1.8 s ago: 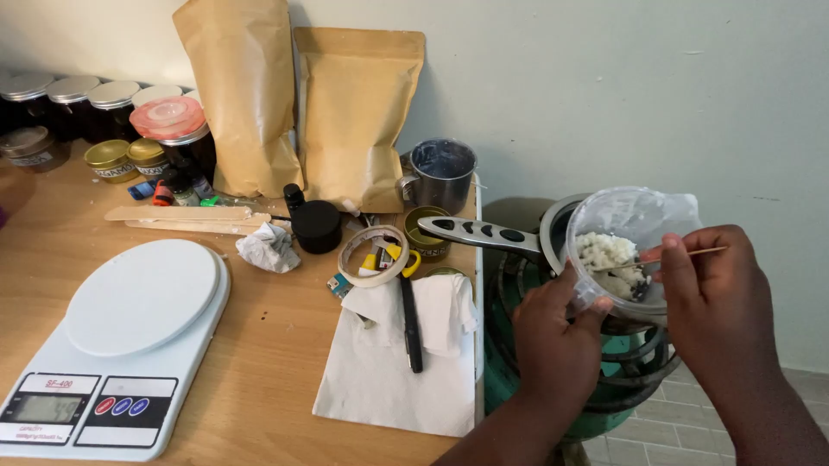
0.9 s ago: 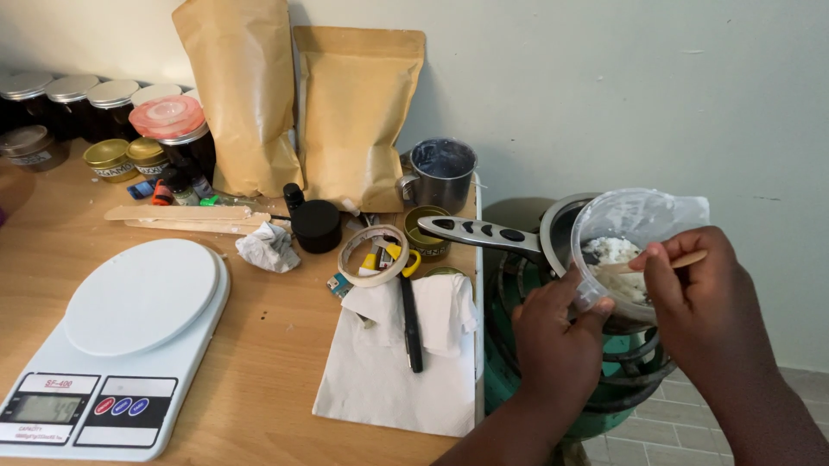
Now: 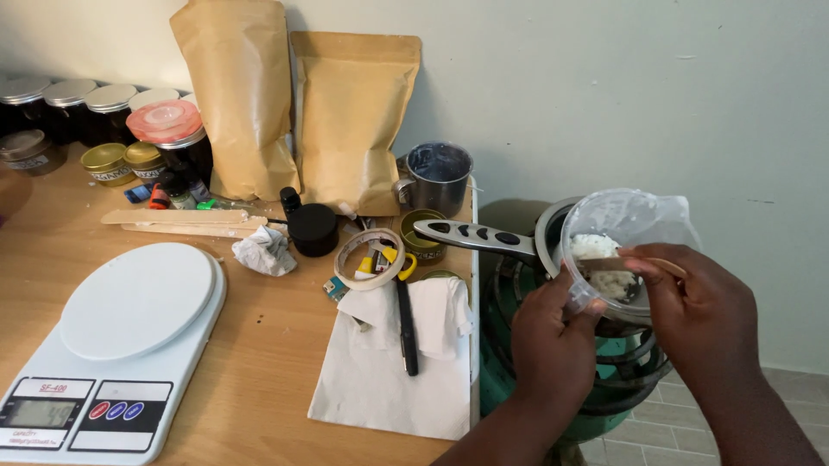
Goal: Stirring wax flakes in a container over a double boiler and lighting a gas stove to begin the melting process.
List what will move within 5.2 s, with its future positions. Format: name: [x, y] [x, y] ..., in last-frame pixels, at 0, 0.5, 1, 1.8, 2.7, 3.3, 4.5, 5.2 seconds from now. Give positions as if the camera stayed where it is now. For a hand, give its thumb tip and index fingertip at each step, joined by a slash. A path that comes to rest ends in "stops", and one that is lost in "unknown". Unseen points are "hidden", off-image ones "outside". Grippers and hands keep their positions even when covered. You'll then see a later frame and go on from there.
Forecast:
wooden stirring stick: [628, 265] [687, 253] [654, 263] [614, 284] [666, 275] [670, 268] [695, 260] [685, 261]
right hand: [645, 260]/[627, 257] [709, 232]/[689, 239] [688, 236]/[665, 251] [633, 271]/[612, 270] [668, 254]/[673, 283] [678, 252]/[688, 256] [726, 236]/[717, 253] [715, 230]/[708, 258]

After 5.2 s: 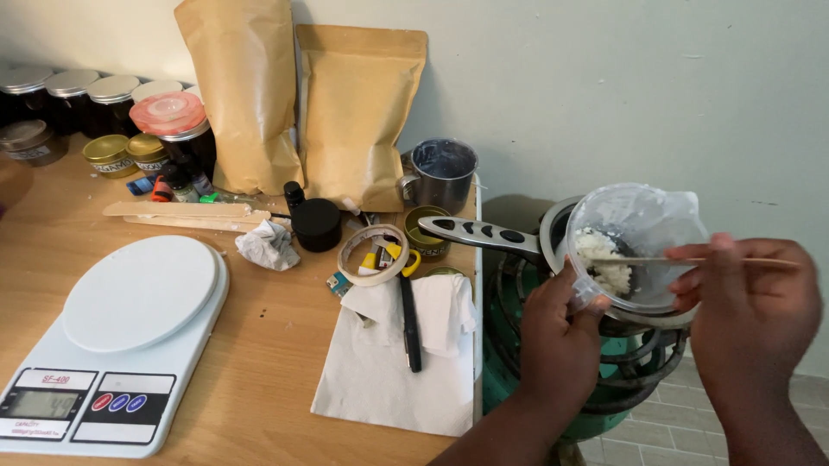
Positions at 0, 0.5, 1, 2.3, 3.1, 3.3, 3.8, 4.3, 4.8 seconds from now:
clear plastic measuring jug with wax flakes: [635, 250] [643, 254] [644, 253] [629, 242] [629, 234] [619, 229] [603, 242] stops
wooden stirring stick: [693, 260] [667, 259] [661, 265] [669, 274] [691, 260] [669, 260] [567, 266] stops
black marker pen: [411, 324] [411, 324] [411, 324] [411, 324] [411, 324] [411, 324] [411, 324] [411, 324] [391, 313]
left hand: [600, 300]/[571, 257] [611, 306]/[600, 265] [608, 306]/[585, 259] [598, 293]/[585, 255] [587, 285]/[563, 264] [580, 283]/[557, 260] [591, 315]/[530, 262] [374, 332]/[396, 304] [375, 383]/[379, 331]
right hand: [723, 230]/[715, 258] [676, 241]/[678, 255] [672, 246]/[655, 260] [673, 272]/[639, 261] [666, 269]/[722, 241] [656, 279]/[703, 238] [723, 302]/[791, 276] [427, 354]/[448, 358] [402, 346]/[414, 347]

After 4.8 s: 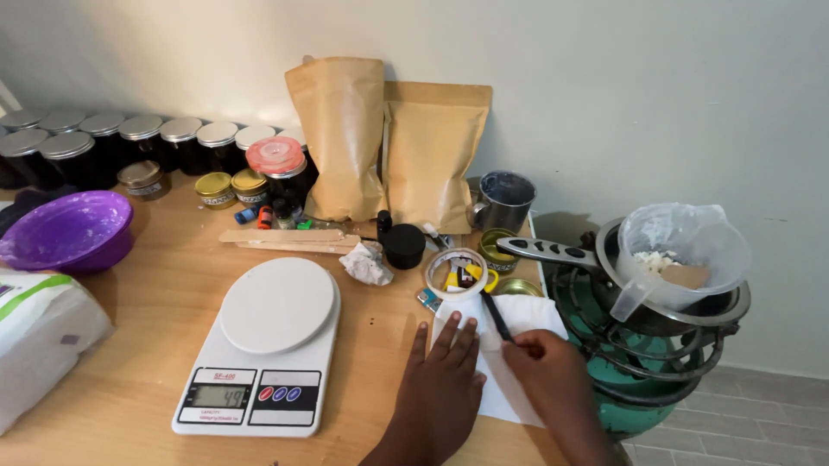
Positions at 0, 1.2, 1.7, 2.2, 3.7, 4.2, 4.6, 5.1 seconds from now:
black marker pen: [496, 317] [400, 281] [406, 287] stops
white paper towels: [499, 360] [454, 386] [466, 381] [467, 379] [481, 336] [420, 316] [419, 342] [193, 264]
roll of tape: [456, 273] [448, 283] [447, 293] stops
left hand: [483, 377]/[479, 334] [408, 332]/[380, 294] [377, 335]/[379, 293] [427, 326]/[429, 315] [404, 306]/[420, 306] [432, 312]/[449, 305] [417, 306]/[426, 299] [155, 306]/[169, 295]
right hand: [505, 345]/[511, 347] [445, 327]/[433, 309] [430, 344]/[432, 342] [490, 359]/[502, 339] [518, 318]/[532, 309] [416, 388]/[414, 358] [431, 357]/[450, 343] [452, 347]/[445, 356]

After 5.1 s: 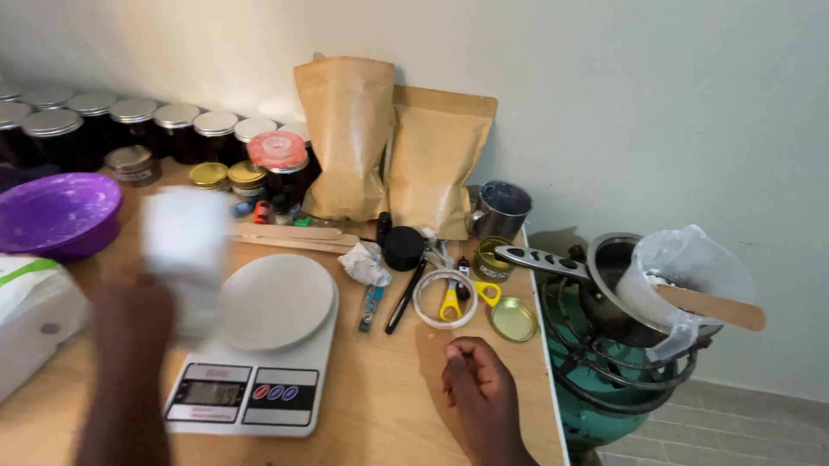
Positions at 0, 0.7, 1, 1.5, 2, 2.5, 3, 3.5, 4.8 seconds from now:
clear plastic measuring jug with wax flakes: [684, 285] [684, 285] [684, 285] [684, 285] [684, 285] [684, 285] [691, 281] [682, 284] [589, 423]
wooden stirring stick: [710, 306] [710, 306] [710, 306] [710, 306] [710, 306] [710, 306] [727, 302] [703, 292] outside
steel saucepan with grey and black handle: [637, 308] [637, 308] [637, 308] [639, 306] [635, 301] [640, 303] [640, 302] [633, 306] [542, 435]
white paper towels: [185, 256] [180, 317] stops
left hand: [142, 298]/[157, 287] [345, 264]/[335, 240] [502, 304]/[509, 275] [556, 270]/[542, 244] [543, 274]/[539, 272] [546, 267]/[542, 271] [551, 275]/[545, 277] [549, 293]/[534, 291] [358, 410]/[352, 400]
right hand: [452, 351]/[444, 359] [485, 341]/[478, 342] [572, 320]/[581, 316] [572, 307]/[560, 289] [563, 280]/[556, 274] [550, 312]/[540, 306] [584, 278]/[562, 273] [550, 292]/[538, 289] [369, 403]/[361, 383]

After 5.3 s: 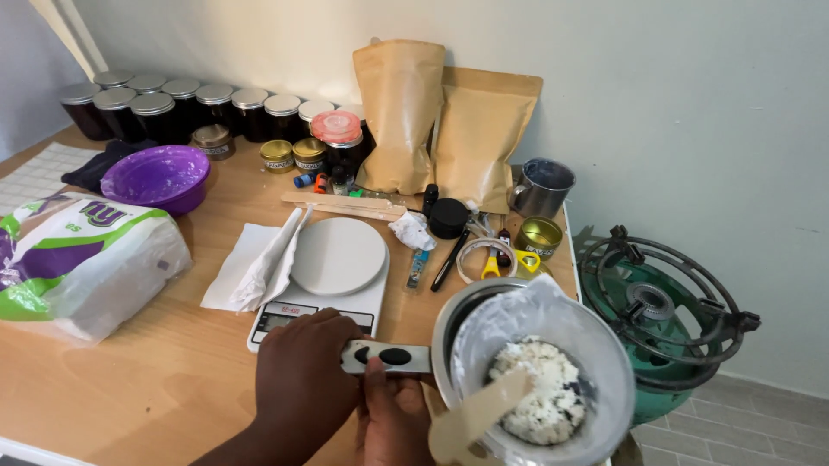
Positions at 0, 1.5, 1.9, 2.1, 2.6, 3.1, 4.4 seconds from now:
clear plastic measuring jug with wax flakes: [541, 373] [500, 307] stops
wooden stirring stick: [479, 414] [452, 315] stops
steel saucepan with grey and black handle: [512, 375] [515, 345] stops
blue lighter: [417, 268] [416, 280] [409, 275] [400, 262] [619, 72] [674, 349] [660, 304]
left hand: [371, 368]/[363, 352] [434, 279]/[418, 260] [420, 286]/[406, 279] [412, 271]/[394, 261] [563, 211]/[546, 184] [690, 356]/[685, 348] [671, 319]/[663, 314]
right hand: [375, 362]/[382, 342] [515, 169]/[509, 168] [513, 179]/[505, 181] [517, 184]/[509, 186] [591, 235]/[583, 243] [624, 390]/[636, 367] [727, 385]/[684, 366]

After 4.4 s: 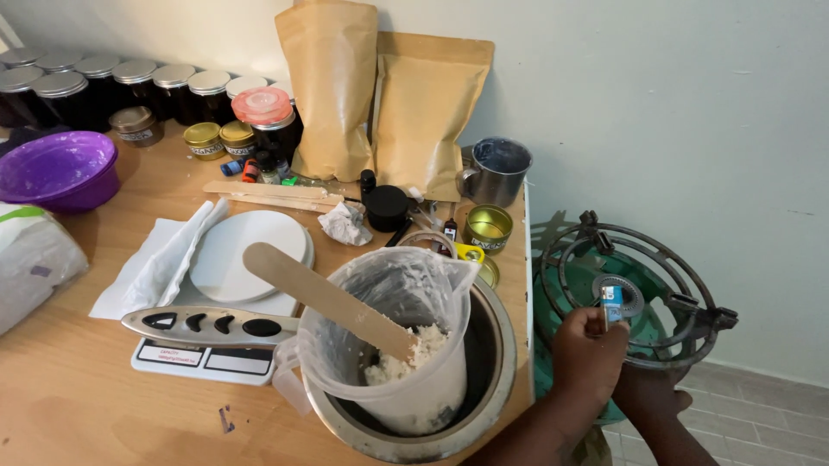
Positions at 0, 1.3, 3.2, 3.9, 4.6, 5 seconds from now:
clear plastic measuring jug with wax flakes: [386, 337] [386, 337] [386, 337] [380, 333] [593, 272] [677, 243]
wooden stirring stick: [329, 300] [329, 300] [329, 300] [328, 286] [488, 216] [599, 198]
steel saucepan with grey and black handle: [412, 369] [412, 369] [412, 369] [418, 367] [599, 328] [659, 289]
blue lighter: [611, 308] hidden hidden hidden hidden [526, 326]
left hand: [623, 325]/[616, 318] [600, 327]/[618, 335] [177, 368]/[111, 394] [241, 318]/[236, 316] [388, 252]/[374, 227] [514, 234]/[496, 197]
right hand: [698, 386]/[656, 363] [673, 287]/[660, 334] [531, 297]/[503, 318] [507, 304]/[489, 295] [697, 252]/[675, 250] [743, 246]/[737, 242]

